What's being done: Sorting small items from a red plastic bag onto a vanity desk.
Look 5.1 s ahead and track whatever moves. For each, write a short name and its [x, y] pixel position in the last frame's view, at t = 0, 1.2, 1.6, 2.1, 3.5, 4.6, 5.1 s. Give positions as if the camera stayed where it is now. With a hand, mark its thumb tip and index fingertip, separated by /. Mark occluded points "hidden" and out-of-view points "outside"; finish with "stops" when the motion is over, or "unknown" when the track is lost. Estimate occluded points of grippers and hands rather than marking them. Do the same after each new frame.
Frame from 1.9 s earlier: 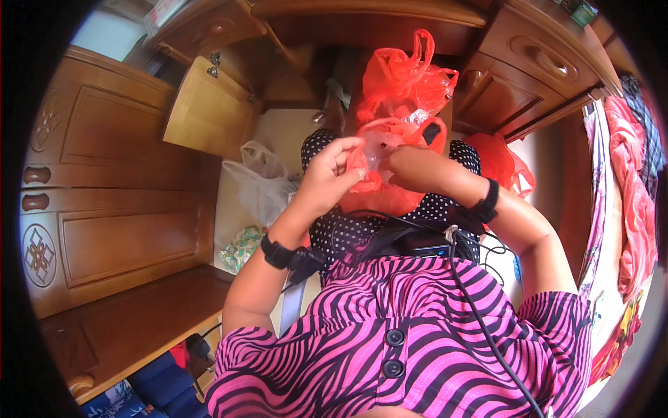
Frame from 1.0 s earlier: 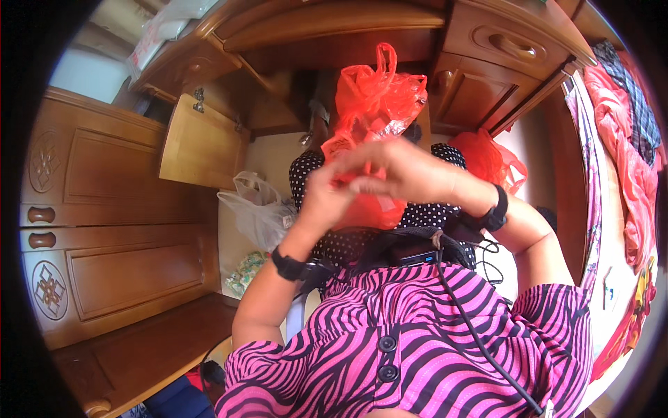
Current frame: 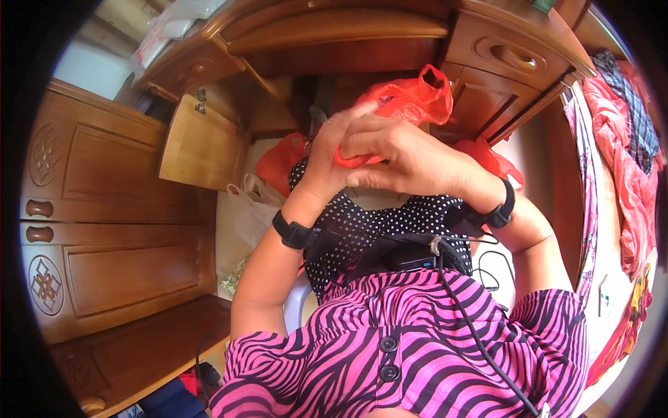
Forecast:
large red plastic bag of thread spools: [402, 108] [380, 144] [376, 138] [372, 141] [375, 135] [370, 133] [370, 133]
small clear zip bag: hidden hidden hidden hidden [379, 130] [382, 183] [374, 181]
left hand: [377, 149]/[372, 109] [361, 170]/[352, 136] [380, 157]/[370, 122] [349, 185]/[330, 139] [373, 124]/[371, 119] [374, 169]/[378, 172] [376, 174]/[371, 175]
right hand: [353, 179]/[349, 157] [410, 180]/[412, 173] [414, 144]/[401, 118] [412, 139]/[410, 128] [383, 123]/[382, 119] [371, 161]/[372, 165] [372, 168]/[376, 170]

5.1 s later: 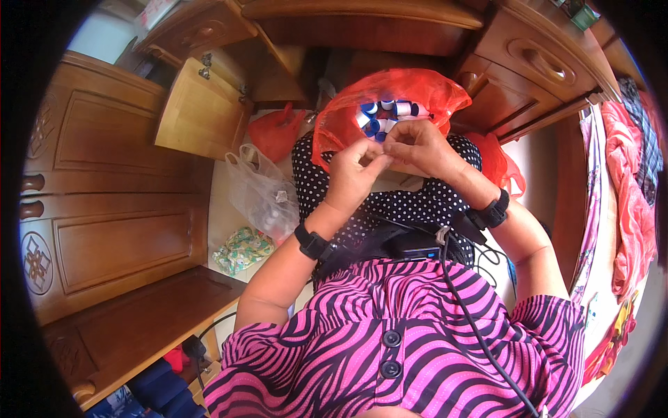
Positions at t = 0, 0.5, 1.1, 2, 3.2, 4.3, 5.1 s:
blue thread spool with white label: hidden hidden hidden [375, 130] [390, 141] [391, 139] [388, 147]
small clear zip bag: [386, 162] [380, 160] [363, 149] [366, 142] [382, 140] [390, 138] [388, 146]
left hand: [389, 155]/[384, 155] [374, 157]/[372, 155] [357, 140]/[351, 139] [364, 128]/[372, 127] [379, 142]/[382, 128] [382, 140]/[387, 123] [396, 160]/[376, 106]
right hand: [386, 148]/[389, 150] [391, 158]/[389, 152] [381, 126]/[374, 118] [385, 127]/[377, 118] [391, 151]/[398, 132] [396, 141]/[398, 130] [398, 140]/[398, 142]

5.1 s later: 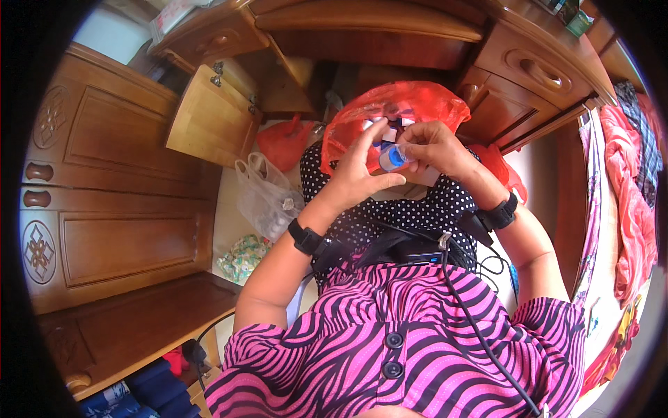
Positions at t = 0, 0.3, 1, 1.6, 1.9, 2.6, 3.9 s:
blue thread spool with white label: [392, 158] [383, 160] [385, 162] [391, 168] [395, 175] [396, 174] [385, 168]
small clear zip bag: [392, 157] [386, 159] [387, 161] [391, 166] [395, 172] [396, 173] [386, 165]
left hand: [400, 170]/[381, 118] [395, 172]/[395, 150] [394, 173]/[395, 155] [383, 158]/[385, 154] [385, 160]/[385, 159] [392, 170]/[390, 168] [404, 179]/[398, 160]
right hand: [402, 151]/[401, 152] [417, 141]/[412, 133] [406, 166]/[406, 155] [409, 167]/[411, 162] [412, 166]/[410, 160] [403, 170]/[404, 164] [403, 161]/[403, 158]

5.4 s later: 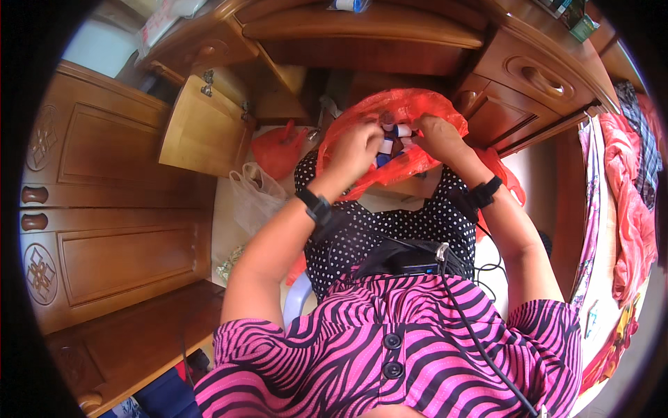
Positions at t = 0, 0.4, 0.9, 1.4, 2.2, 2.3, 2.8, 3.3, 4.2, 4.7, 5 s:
small clear zip bag: hidden hidden hidden [403, 136] [386, 134] [389, 145] [387, 165] [384, 184] [366, 176] stops
bunch of clear zip bags: hidden [385, 144] [405, 140] [405, 144] [398, 144] stops
left hand: [379, 139]/[380, 133] [385, 152]/[384, 146] [397, 139]/[396, 128] [400, 130]/[401, 128] [373, 133]/[375, 131] [379, 143]/[383, 142] [385, 157]/[384, 155] [380, 178]/[378, 178] [357, 169]/[351, 171] [363, 170]/[357, 169] [358, 171]/[353, 169]
right hand: [416, 136]/[418, 132] [420, 133]/[422, 130] [422, 138]/[422, 138] [413, 135]/[410, 127] [406, 126]/[403, 119] [395, 133]/[392, 132] [401, 139]/[392, 142] [387, 177]/[389, 176] [367, 140]/[363, 134] [379, 144]/[370, 135] [376, 144]/[370, 137]

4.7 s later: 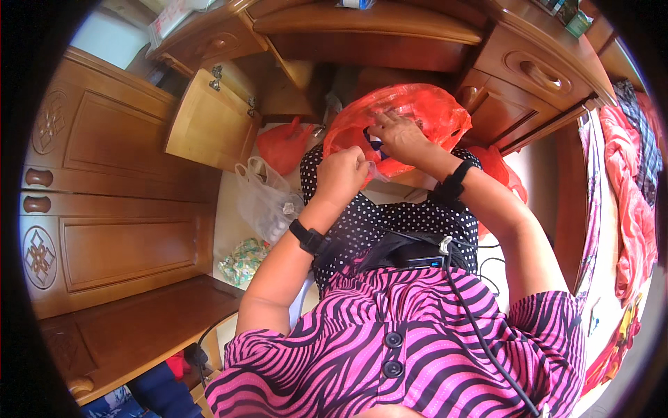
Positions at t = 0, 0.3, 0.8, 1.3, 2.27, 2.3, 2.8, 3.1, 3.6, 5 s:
blue thread spool with white label: hidden hidden [375, 151] [388, 159] [396, 162] [395, 162] [391, 163] [387, 163] stops
small clear zip bag: [371, 170] [370, 171] [367, 162] [380, 162] [395, 161] [394, 161] [391, 159] [389, 161] stops
left hand: [367, 164]/[360, 163] [361, 165]/[356, 163] [366, 157]/[367, 152] [374, 158]/[375, 152] [389, 159]/[392, 152] [389, 157]/[391, 150] [390, 164]/[387, 137] [400, 178]/[397, 146] [393, 169]/[392, 151] [374, 155]/[373, 155]
right hand: [382, 139]/[374, 131] [379, 139]/[374, 132] [386, 151]/[377, 141] [388, 166]/[379, 149] [396, 162]/[398, 155] [397, 163]/[399, 155] [395, 164]/[393, 153] [400, 165]/[389, 153] [400, 163]/[401, 161] [412, 162]/[415, 160]

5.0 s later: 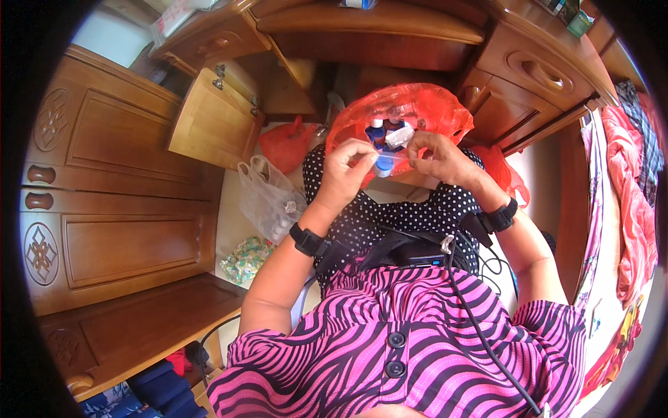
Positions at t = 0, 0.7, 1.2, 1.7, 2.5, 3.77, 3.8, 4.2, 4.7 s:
blue thread spool with white label: [384, 165] [376, 18] [393, 5] stops
small clear zip bag: [386, 162] [372, 14] [391, 5] stops
small clear zip bag: hidden hidden hidden hidden [390, 137] [384, 136] [385, 136] [383, 133] [387, 156]
bunch of clear zip bags: [399, 136] [399, 136] [399, 136] [396, 142] [393, 139] [394, 152] [394, 153] [397, 155] hidden
left hand: [374, 157]/[373, 157] [355, 11]/[362, 13] [357, 34]/[360, 34] [388, 155]/[383, 143] [381, 133]/[379, 136] [381, 138]/[379, 136] [381, 138]/[379, 135] [374, 129]/[376, 129] [385, 148]/[388, 151]
right hand: [413, 164]/[415, 162] [411, 163]/[409, 154] [412, 147]/[409, 139] [415, 138]/[408, 131] [402, 140]/[400, 137] [390, 135]/[384, 119] [390, 135]/[384, 120] [398, 130]/[391, 122] [386, 141]/[384, 140]

